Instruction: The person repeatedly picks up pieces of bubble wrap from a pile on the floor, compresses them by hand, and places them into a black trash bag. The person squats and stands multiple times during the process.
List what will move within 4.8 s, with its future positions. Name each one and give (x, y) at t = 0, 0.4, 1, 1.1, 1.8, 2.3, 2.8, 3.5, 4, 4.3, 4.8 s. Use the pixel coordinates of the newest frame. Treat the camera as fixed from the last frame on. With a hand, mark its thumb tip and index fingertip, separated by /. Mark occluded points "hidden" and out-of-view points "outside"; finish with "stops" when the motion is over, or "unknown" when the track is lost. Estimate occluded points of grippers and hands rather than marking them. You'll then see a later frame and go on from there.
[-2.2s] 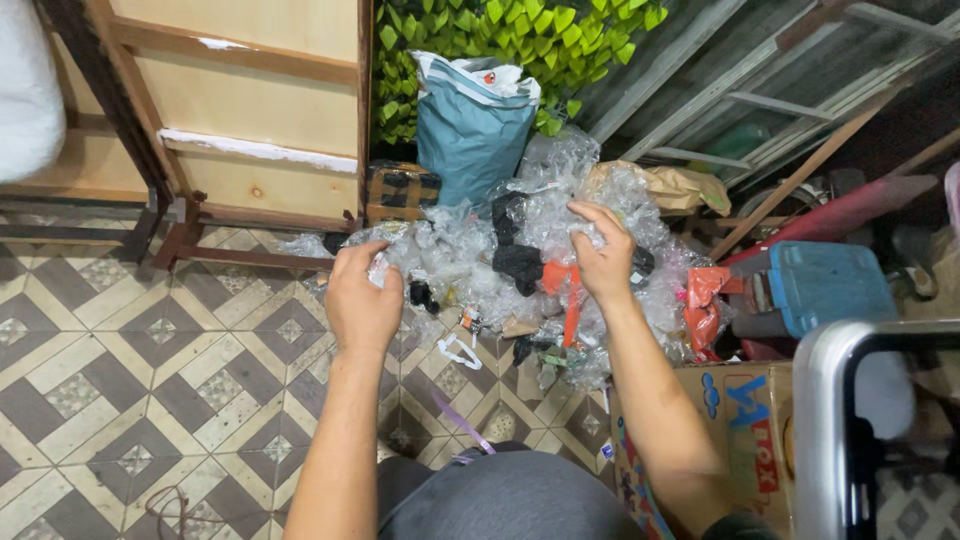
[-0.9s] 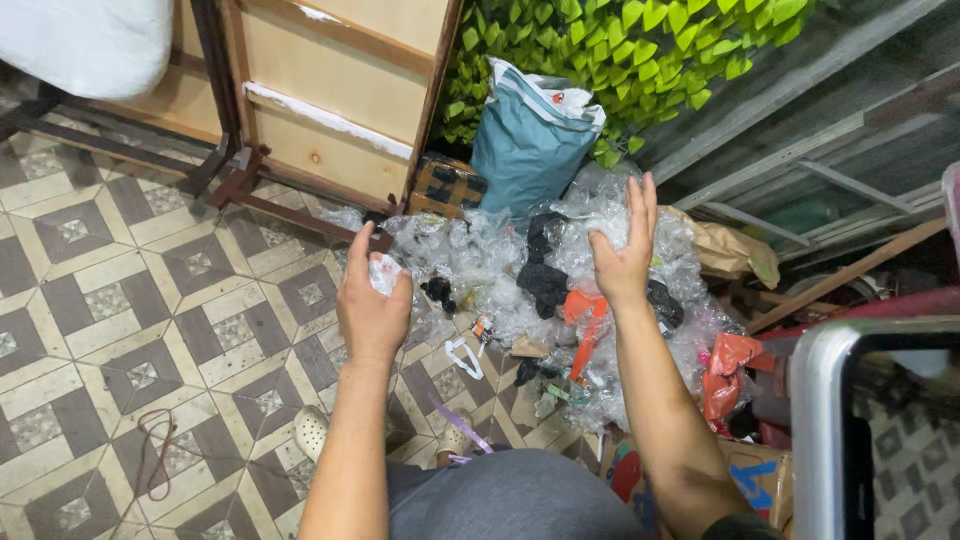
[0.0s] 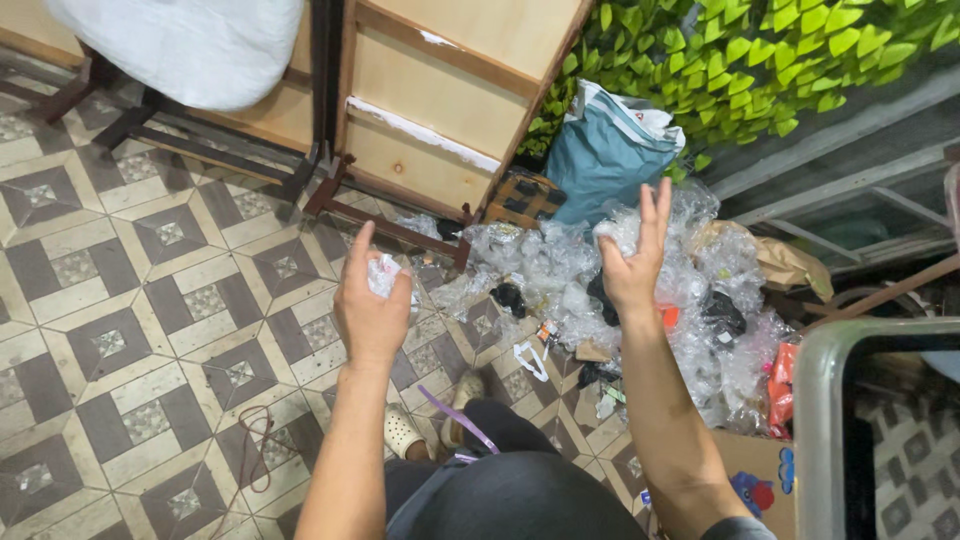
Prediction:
bubble wrap wad with white label: (384, 276) (330, 244) (218, 160) (176, 125) outside outside outside outside outside outside hidden
small clear bubble wrap wad: (619, 234) (567, 182) (456, 84) (422, 47) outside outside outside outside outside outside outside
left hand: (402, 272)/(370, 224) (350, 243)/(305, 192) (234, 151)/(195, 111) (197, 121)/(152, 77) outside outside outside outside outside outside outside
right hand: (604, 235)/(641, 187) (563, 188)/(587, 139) (466, 101)/(485, 43) (438, 74)/(465, 12) outside outside outside outside outside outside outside

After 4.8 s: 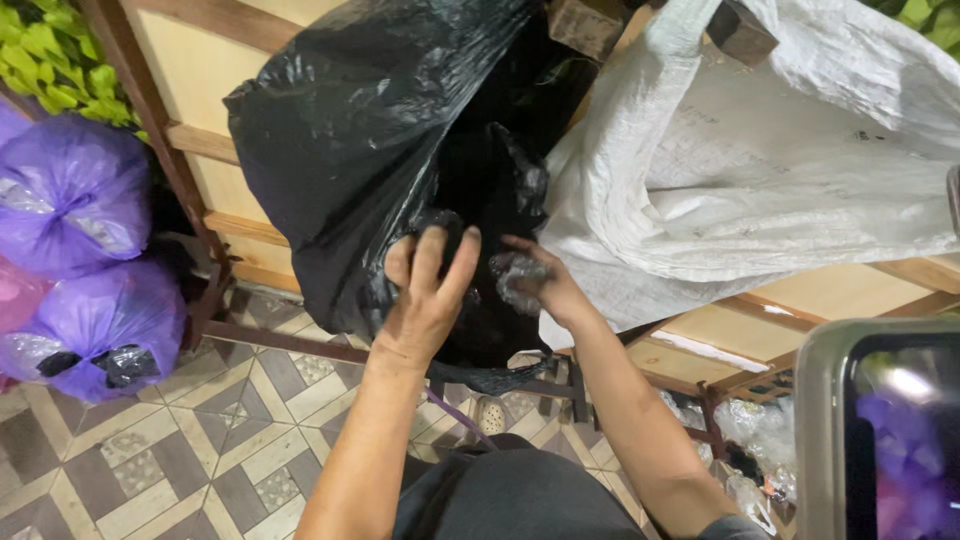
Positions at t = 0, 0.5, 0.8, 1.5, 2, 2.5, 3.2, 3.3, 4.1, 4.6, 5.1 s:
small clear bubble wrap wad: (519, 279) (496, 307) (496, 307) (496, 307) (496, 307) (496, 307) hidden hidden hidden hidden hidden
black trash bag: (398, 180) (456, 191) (449, 187) (401, 214) (401, 214) (401, 214) (401, 214) (401, 214) hidden hidden hidden
left hand: (444, 252)/(463, 228) (448, 274)/(435, 256) (476, 282)/(461, 244) (609, 393)/(619, 363) (668, 433)/(677, 419) (699, 436)/(708, 426) (813, 483)/(837, 455) (835, 494)/(857, 469) (945, 488)/(958, 481) outside outside
right hand: (513, 285)/(506, 239) (587, 195)/(561, 168) (610, 249)/(573, 220) (722, 407)/(737, 369) (764, 502)/(782, 487) outside outside outside outside outside outside

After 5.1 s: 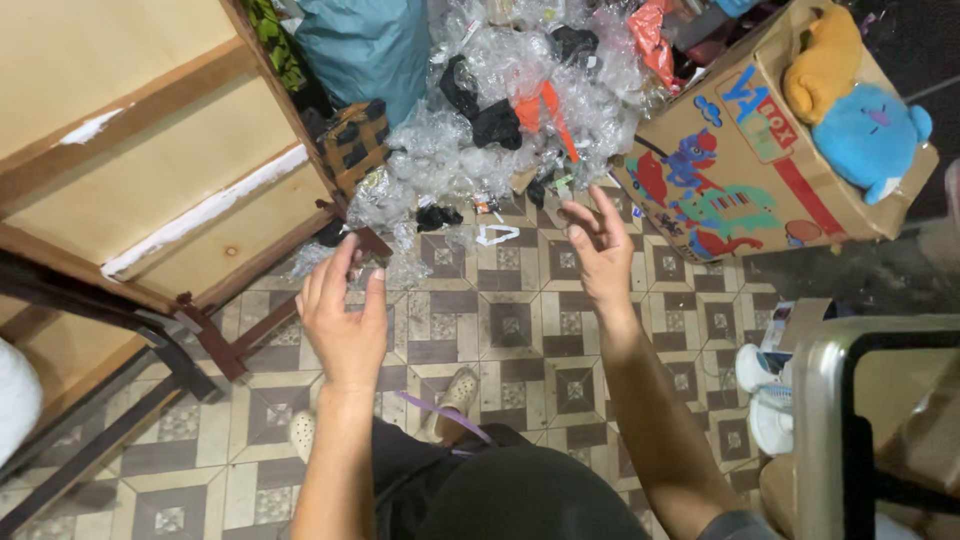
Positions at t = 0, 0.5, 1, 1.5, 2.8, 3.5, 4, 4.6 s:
wad of black plastic and bubble wrap: (437, 218) (437, 218) (437, 218) (437, 218) (437, 218) (437, 218) (458, 187) (472, 180)
left hand: (378, 277)/(360, 248) (460, 246)/(447, 230) (471, 186)/(466, 174) (555, 183)/(547, 174) (459, 259)/(455, 260) (464, 232)/(435, 233) (470, 194)/(456, 189) (475, 193)/(464, 201)
right hand: (575, 231)/(586, 197) (623, 187)/(621, 167) (609, 134)/(602, 117) (629, 90)/(619, 75) (487, 253)/(467, 247) (471, 222)/(466, 221) (488, 198)/(479, 197) (494, 174)/(488, 168)

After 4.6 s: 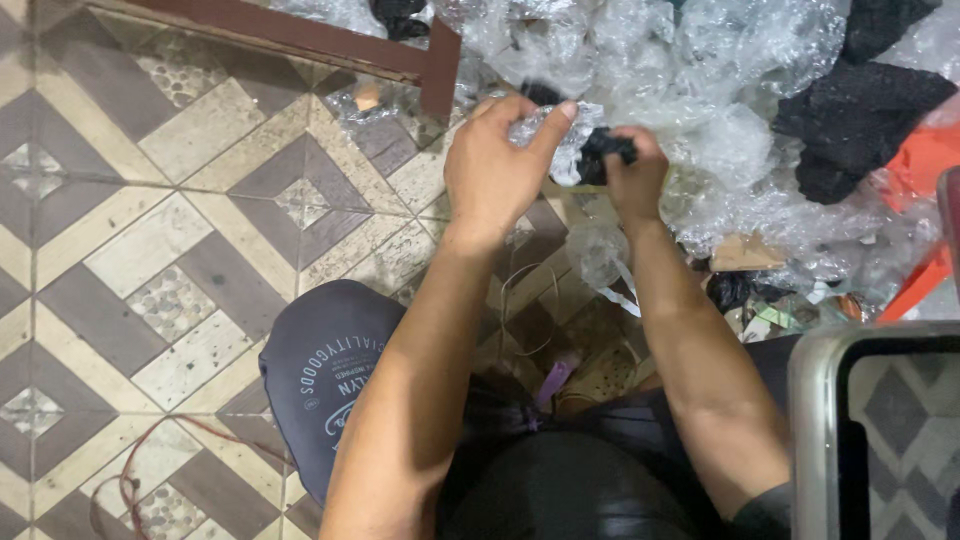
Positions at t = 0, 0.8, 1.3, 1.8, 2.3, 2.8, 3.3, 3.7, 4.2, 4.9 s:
wad of black plastic and bubble wrap: (570, 138) (579, 116) (578, 160) (690, 275) hidden hidden hidden hidden hidden hidden
larger clear bubble wrap wad: (597, 252) (633, 235) (677, 183) outside hidden hidden hidden hidden hidden hidden
left hand: (566, 120)/(532, 113) (565, 148)/(553, 94) (558, 166)/(560, 135) (646, 244)/(677, 159) unknown
right hand: (613, 150)/(616, 133) (573, 256)/(573, 250) (686, 163)/(691, 138) (807, 218)/(821, 172) unknown

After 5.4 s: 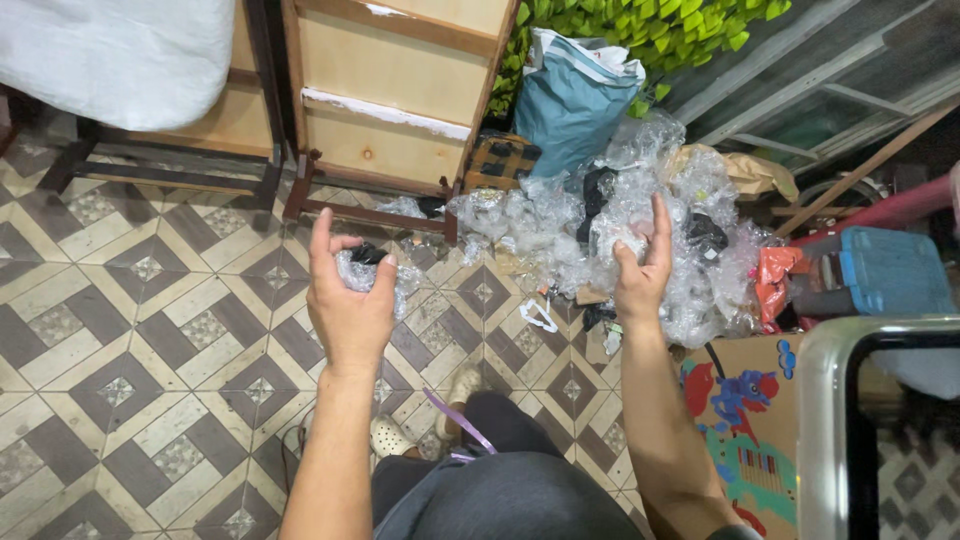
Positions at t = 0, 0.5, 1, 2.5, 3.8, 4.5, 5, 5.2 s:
wad of black plastic and bubble wrap: (367, 270) (326, 250) (228, 199) outside outside outside outside outside
larger clear bubble wrap wad: (619, 240) (553, 193) (485, 143) outside outside outside outside outside
left hand: (388, 264)/(336, 220) (346, 239)/(315, 213) (261, 196)/(203, 158) outside outside outside outside outside
right hand: (619, 248)/(649, 204) (556, 196)/(586, 142) (493, 145)/(520, 92) outside outside outside outside outside

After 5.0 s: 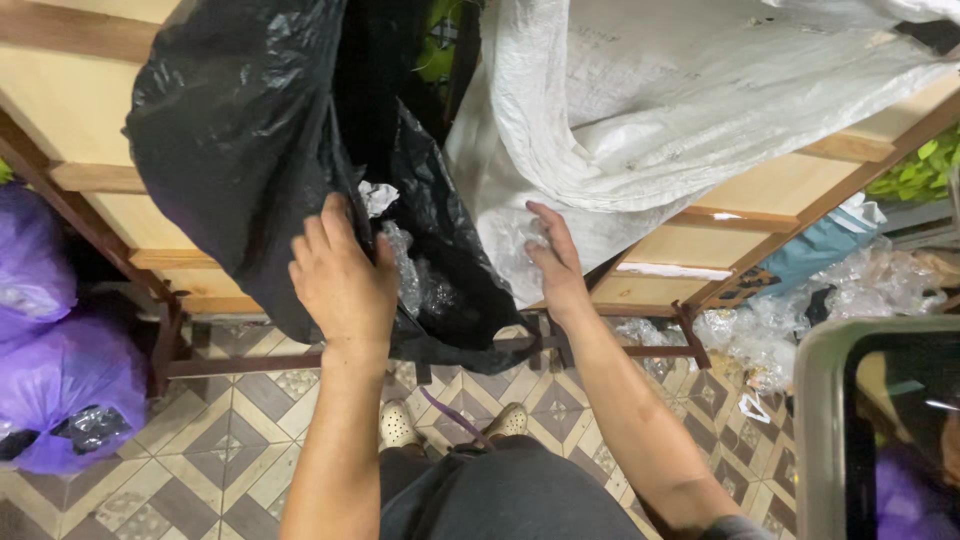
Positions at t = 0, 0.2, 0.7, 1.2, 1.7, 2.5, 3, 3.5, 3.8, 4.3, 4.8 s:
larger clear bubble wrap wad: (518, 245) (445, 177) (440, 274) (440, 274) (440, 274) hidden hidden hidden hidden hidden hidden
black trash bag: (307, 172) (317, 167) (328, 211) (328, 211) (328, 211) (328, 211) hidden hidden hidden hidden hidden
left hand: (379, 242)/(343, 202) (387, 249)/(363, 227) (421, 283)/(396, 250) (567, 327)/(573, 300) (643, 363)/(649, 346) (758, 368)/(766, 360) (814, 331)/(819, 322) (896, 367)/(904, 354) (955, 404)/outside outside outside
right hand: (533, 248)/(531, 202) (474, 211)/(506, 148) (497, 269)/(505, 223) (641, 354)/(668, 323) (780, 466)/(809, 452) (867, 492)/(872, 481) (914, 472)/(925, 463) outside outside outside outside

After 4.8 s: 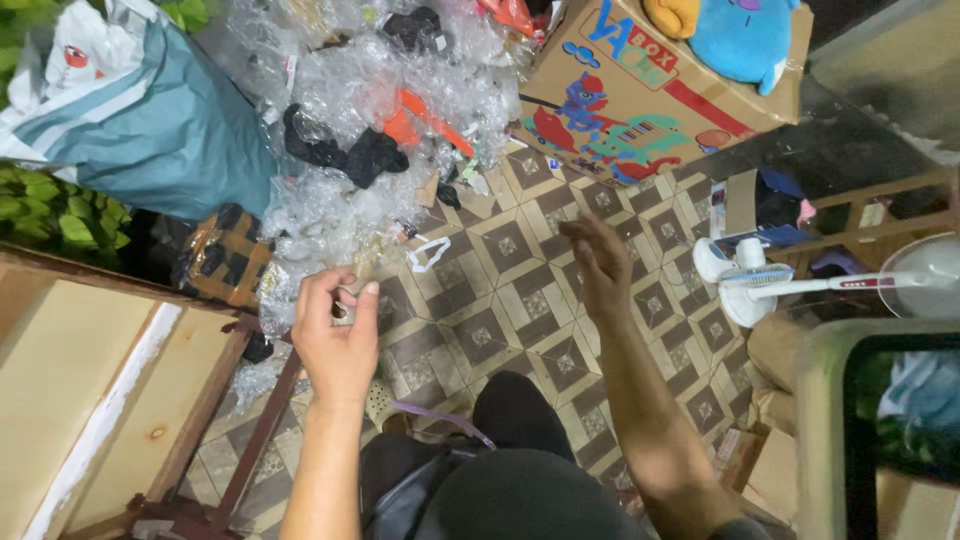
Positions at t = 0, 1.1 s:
left hand: (374, 292)/(350, 273) (504, 67)/(496, 60)
right hand: (579, 246)/(574, 229) (608, 17)/(598, 10)

